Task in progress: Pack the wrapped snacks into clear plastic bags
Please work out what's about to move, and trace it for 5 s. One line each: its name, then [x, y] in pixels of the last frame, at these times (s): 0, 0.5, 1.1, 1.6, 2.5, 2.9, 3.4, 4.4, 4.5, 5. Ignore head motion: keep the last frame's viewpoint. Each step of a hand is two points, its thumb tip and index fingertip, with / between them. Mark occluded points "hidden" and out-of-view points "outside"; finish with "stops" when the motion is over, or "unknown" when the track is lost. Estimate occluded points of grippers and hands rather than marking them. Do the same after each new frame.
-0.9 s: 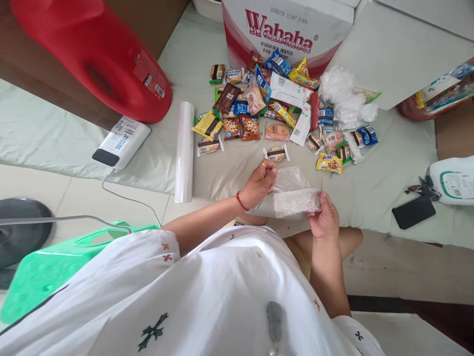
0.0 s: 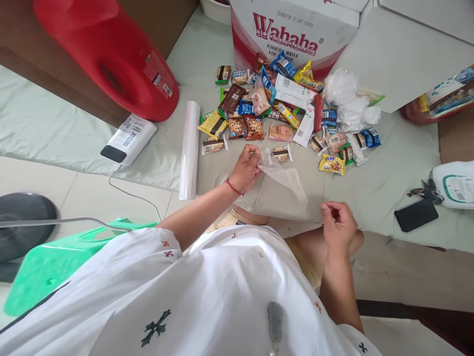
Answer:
clear plastic film sheet: [287, 182] [295, 180] [307, 177] [311, 178] [314, 192] [305, 204] [277, 195] [283, 188] stops
yellow snack bar: [287, 116] [287, 116] [287, 116] [287, 116] [287, 116] [287, 116] [287, 116] [307, 115] [322, 103] [292, 146]
left hand: [266, 147]/[256, 154] [257, 148]/[250, 152] [321, 231]/[317, 204] [308, 185]/[310, 190] [294, 197]/[293, 190] [250, 190]/[249, 185] [253, 171]/[259, 159] [258, 188]/[264, 174] [258, 188]/[264, 174] [259, 193]/[265, 171]
right hand: [320, 206]/[321, 204] [331, 197]/[334, 200] [336, 196]/[333, 198] [348, 210]/[345, 204] [349, 207]/[348, 208] [383, 210]/[384, 216] [313, 163]/[312, 164] [306, 114]/[313, 113] [317, 109]/[325, 111] [299, 160]/[297, 151]

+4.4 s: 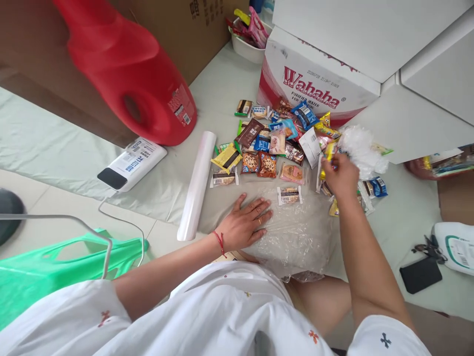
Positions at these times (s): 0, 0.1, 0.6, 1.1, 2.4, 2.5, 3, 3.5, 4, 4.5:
clear plastic film sheet: [293, 235] [292, 235] [291, 239] [292, 244] [292, 244] [292, 244] [289, 247] [295, 249] [294, 248] [294, 252]
yellow snack bar: [326, 166] [341, 155] [312, 202] [290, 239] [290, 239] [290, 239] [290, 239] [300, 250] [303, 246] [306, 253]
red snack bar: hidden hidden hidden hidden [291, 222] [291, 222] [287, 222] [294, 230] [288, 241] [289, 244]
dark red snack stick: [332, 159] [332, 159] hidden hidden [359, 130] [338, 174] [291, 224] [297, 226] [296, 231] [294, 237]
left hand: [266, 231]/[273, 215] [265, 231]/[273, 215] [266, 237]/[275, 213] [268, 203]/[270, 184] [265, 193]/[267, 194] [265, 194]/[267, 193] [265, 193]/[266, 194] [278, 243]/[281, 241] [262, 270]/[271, 265] [270, 246]/[267, 241]
right hand: [323, 160]/[328, 158] [332, 157]/[339, 157] [313, 209]/[311, 198] [313, 206]/[315, 188] [344, 139]/[340, 124] [327, 183]/[323, 165] [290, 235]/[283, 217] [310, 212]/[303, 206] [314, 273]/[314, 249] [327, 258]/[319, 257]

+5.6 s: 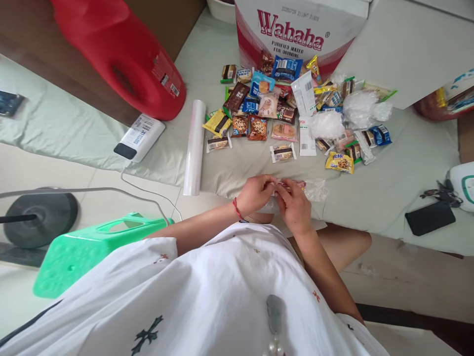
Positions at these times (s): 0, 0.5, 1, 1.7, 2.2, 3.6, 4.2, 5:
clear plastic film sheet: [296, 193] [294, 187] [284, 184] [292, 185] [282, 179] [276, 190] [282, 193] [281, 194]
red snack bar: [290, 187] [289, 190] [283, 181] [292, 187] [281, 180] [273, 193] [278, 196] [278, 196]
dark red snack stick: [293, 183] [291, 182] [292, 182] [293, 181] hidden [272, 192] [277, 194] [276, 195]
left hand: [273, 184]/[277, 187] [275, 191]/[279, 189] [281, 190]/[279, 193] [278, 192]/[291, 179] [281, 188]/[288, 164] [293, 164]/[290, 158] [292, 173]/[292, 163] [292, 172]/[290, 163]
right hand: [278, 194]/[274, 184] [305, 193]/[317, 178] [287, 185]/[283, 182] [294, 197]/[303, 174] [287, 183]/[282, 168] [283, 186]/[277, 191] [282, 192]/[279, 192] [289, 199]/[284, 192]

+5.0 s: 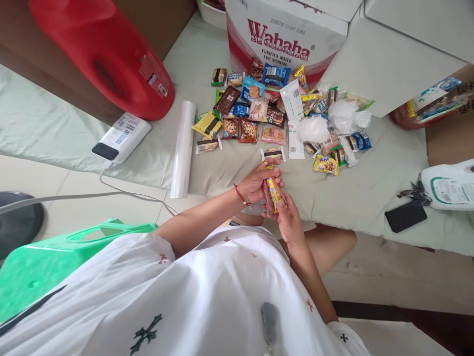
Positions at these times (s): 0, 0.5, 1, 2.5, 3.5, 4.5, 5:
clear plastic film sheet: [272, 195] [320, 213] hidden hidden hidden hidden hidden
yellow snack bar: [273, 193] [325, 210] hidden hidden hidden hidden hidden
red snack bar: [268, 197] [318, 215] hidden hidden hidden hidden hidden
dark red snack stick: [267, 196] [315, 216] hidden hidden hidden hidden hidden
roll of plastic film: [183, 149] [183, 149] [183, 149] [253, 167] [267, 179] [276, 187] [271, 185]
left hand: [282, 173]/[280, 165] [263, 172]/[260, 166] [221, 180]/[219, 175] [228, 197]/[225, 184] [272, 193]/[262, 189] [280, 202]/[266, 196] [278, 200]/[262, 193]
right hand: [279, 199]/[274, 193] [328, 217]/[328, 214] unknown

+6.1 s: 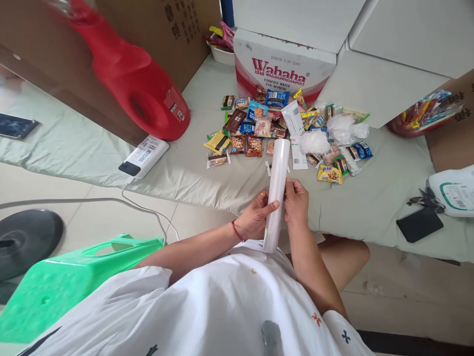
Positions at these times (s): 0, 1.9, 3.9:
roll of plastic film: [276, 195] [232, 187] [232, 188]
clear plastic film sheet: hidden [293, 200] [285, 189]
crumpled plastic wad: [346, 130] [346, 130] [354, 118]
left hand: [281, 202]/[275, 198] [242, 192]/[235, 187] [239, 188]/[244, 179]
right hand: [287, 177]/[282, 188] [341, 176]/[341, 184] [336, 119]/[342, 118]

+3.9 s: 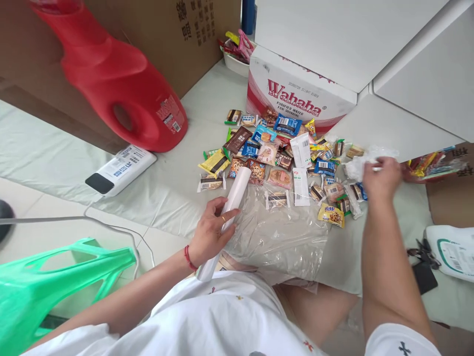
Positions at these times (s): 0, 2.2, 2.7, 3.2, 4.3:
roll of plastic film: [224, 222] [227, 218] [227, 218] [228, 216] [163, 193]
clear plastic film sheet: [285, 232] [280, 242] [272, 236] [285, 238] [284, 233]
white snack packet: [301, 150] [374, 163] [277, 227] [280, 209] [279, 206]
white snack packet: [301, 187] [357, 172] [274, 230] [278, 211] [278, 208]
left hand: [233, 222]/[240, 212] [233, 224]/[240, 211] [234, 224]/[240, 211] [238, 210]/[229, 203] [177, 190]/[153, 172]
right hand: [348, 160]/[354, 159] [368, 162]/[367, 160] [283, 218]/[291, 209] [255, 216]/[261, 196] [259, 217]/[262, 197]

